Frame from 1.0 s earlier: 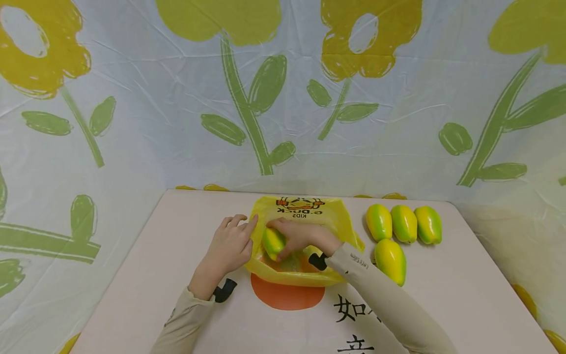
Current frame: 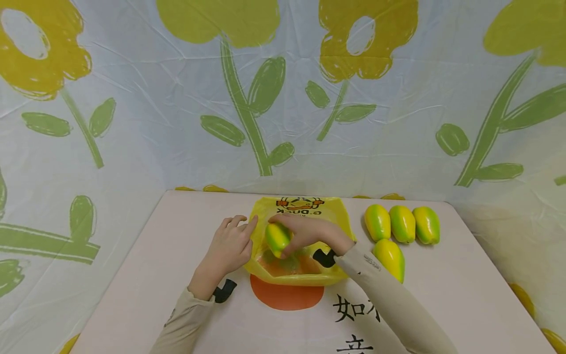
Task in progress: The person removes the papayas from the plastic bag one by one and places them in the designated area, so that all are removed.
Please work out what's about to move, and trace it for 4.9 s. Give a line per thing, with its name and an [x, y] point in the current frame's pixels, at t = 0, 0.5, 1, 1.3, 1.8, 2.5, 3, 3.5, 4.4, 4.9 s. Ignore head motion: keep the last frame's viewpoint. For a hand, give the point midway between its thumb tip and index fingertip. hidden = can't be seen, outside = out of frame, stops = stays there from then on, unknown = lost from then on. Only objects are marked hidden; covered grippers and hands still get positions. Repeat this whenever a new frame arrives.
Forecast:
yellow-green papaya: [279, 240] [282, 239] [291, 240] [299, 241] [327, 240] [393, 243] [419, 244] [427, 252] [422, 265] [420, 264]
right hand: [275, 240] [279, 239] [290, 240] [301, 242] [334, 243] [404, 249] [430, 252] [439, 256] [428, 268] [425, 267]

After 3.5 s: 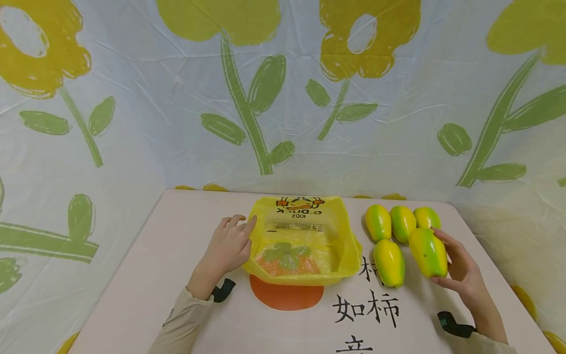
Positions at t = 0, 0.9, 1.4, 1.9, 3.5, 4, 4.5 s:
yellow-green papaya: [428, 253] [422, 265] [421, 265] stops
right hand: [440, 257] [429, 269] [426, 268] [422, 267] stops

